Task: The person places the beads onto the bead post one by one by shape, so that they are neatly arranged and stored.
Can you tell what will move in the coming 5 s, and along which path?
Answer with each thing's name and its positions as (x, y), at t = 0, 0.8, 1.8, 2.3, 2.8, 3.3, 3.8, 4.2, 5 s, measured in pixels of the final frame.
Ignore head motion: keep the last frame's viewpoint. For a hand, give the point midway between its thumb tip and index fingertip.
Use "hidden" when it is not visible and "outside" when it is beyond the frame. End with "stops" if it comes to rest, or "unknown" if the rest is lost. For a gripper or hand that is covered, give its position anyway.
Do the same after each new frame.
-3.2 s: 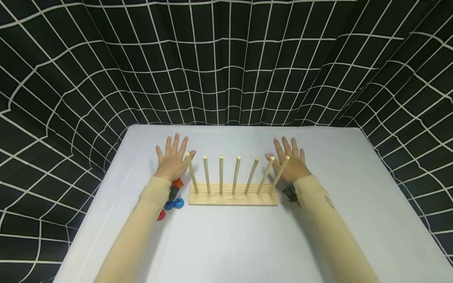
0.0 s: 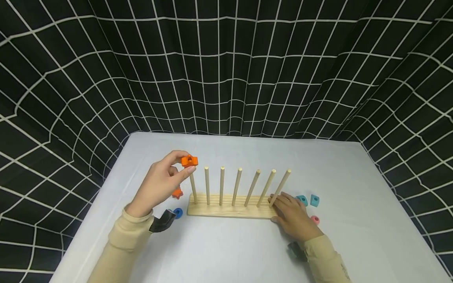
orange star bead: (190, 161) (193, 186) (196, 200) stops
orange star bead: (174, 185) (174, 185) (174, 185) (174, 185) (174, 185) (173, 184) (169, 185) (165, 173) (173, 153)
left hand: (198, 165) (200, 191) (201, 205) (188, 193) (182, 180) (178, 184) (175, 186) (171, 175) (178, 153)

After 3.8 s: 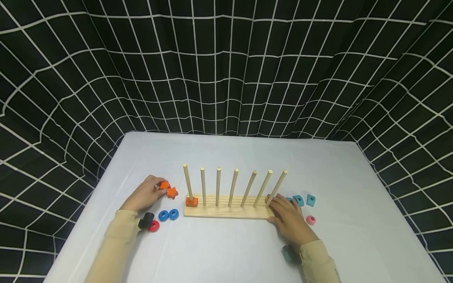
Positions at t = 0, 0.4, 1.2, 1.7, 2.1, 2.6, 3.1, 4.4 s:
orange star bead: (164, 186) (160, 174) (169, 154) (186, 158) (185, 163) (187, 176) (189, 191) (191, 197)
left hand: (171, 187) (167, 176) (174, 154) (188, 158) (189, 164) (193, 176) (194, 193) (191, 198)

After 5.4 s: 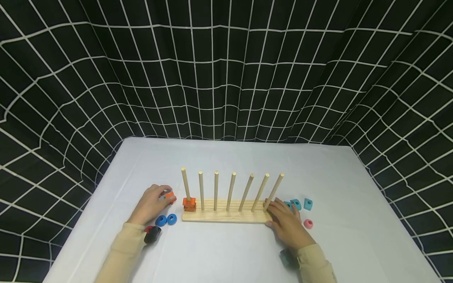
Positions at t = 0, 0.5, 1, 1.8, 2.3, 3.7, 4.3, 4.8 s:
orange star bead: (169, 197) (169, 197) (169, 188) (162, 159) (180, 165) (188, 196) stops
left hand: (177, 194) (177, 198) (177, 188) (169, 158) (188, 165) (193, 197) (191, 197) (166, 221)

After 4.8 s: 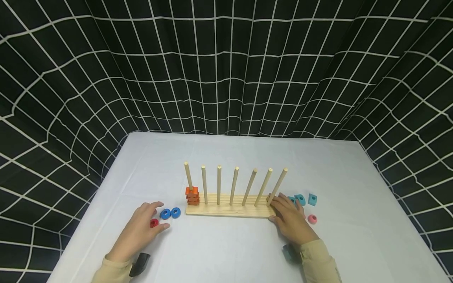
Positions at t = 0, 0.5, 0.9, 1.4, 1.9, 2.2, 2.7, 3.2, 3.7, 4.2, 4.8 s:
red round bead: (154, 223) (153, 224) (155, 210) (179, 168) (200, 164) (203, 170) (206, 186) (208, 198) (207, 200) stops
left hand: (170, 215) (161, 225) (163, 210) (188, 168) (209, 167) (212, 172) (214, 187) (213, 200) (211, 202) (215, 203) (167, 200)

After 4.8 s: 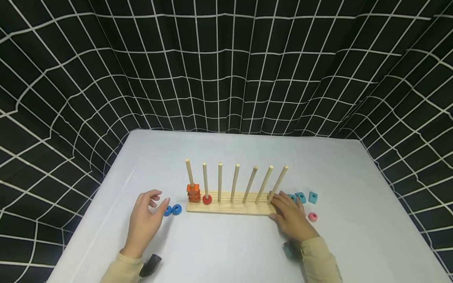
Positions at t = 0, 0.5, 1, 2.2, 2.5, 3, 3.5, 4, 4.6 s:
blue round bead: (168, 211) (167, 210) (165, 206) (199, 162) (203, 165) (205, 171) (206, 187) (206, 194) (207, 197)
left hand: (169, 197) (174, 210) (170, 206) (206, 165) (210, 167) (212, 171) (212, 186) (212, 191) (210, 192)

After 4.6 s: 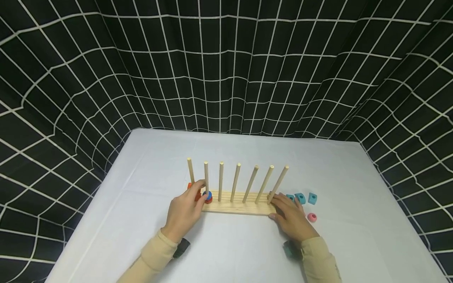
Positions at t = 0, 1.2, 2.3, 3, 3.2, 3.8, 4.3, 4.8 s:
blue round bead: hidden (177, 209) (198, 160) (207, 168) (207, 171) (209, 190) stops
left hand: (210, 191) (183, 211) (204, 163) (212, 170) (212, 176) (211, 195) (211, 199) (187, 186)

